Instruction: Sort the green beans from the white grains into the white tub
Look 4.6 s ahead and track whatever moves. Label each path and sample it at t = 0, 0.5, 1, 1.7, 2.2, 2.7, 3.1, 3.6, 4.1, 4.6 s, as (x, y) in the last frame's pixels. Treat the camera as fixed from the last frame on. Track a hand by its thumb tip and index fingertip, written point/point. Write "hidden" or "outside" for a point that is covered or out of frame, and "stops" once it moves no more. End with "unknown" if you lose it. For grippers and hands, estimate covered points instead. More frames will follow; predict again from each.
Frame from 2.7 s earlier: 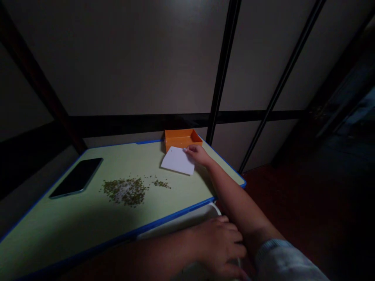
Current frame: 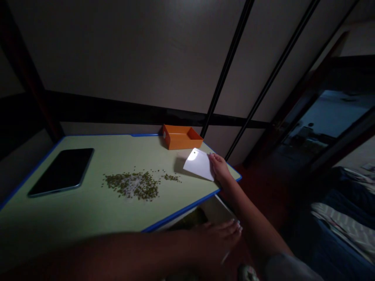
white plastic scraper: (199, 165) (197, 169) stops
left hand: (227, 277)/(242, 231) (236, 271)/(239, 228) (233, 268)/(233, 230) (238, 267)/(236, 228) (237, 267)/(228, 240) (236, 267)/(222, 247) stops
right hand: (208, 153)/(208, 160) (200, 164)/(205, 164) stops

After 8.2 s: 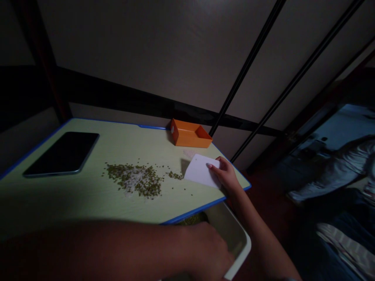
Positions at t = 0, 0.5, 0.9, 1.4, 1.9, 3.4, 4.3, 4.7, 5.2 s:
left hand: outside/(221, 265) outside/(223, 262) (241, 270)/(221, 246) (236, 260)/(220, 243) (194, 271)/(194, 263) (192, 271)/(193, 264) stops
right hand: (207, 164)/(216, 167) (207, 165)/(214, 167) (207, 167)/(214, 167) (207, 167)/(214, 168) (207, 166)/(214, 167) (213, 161)/(217, 164) stops

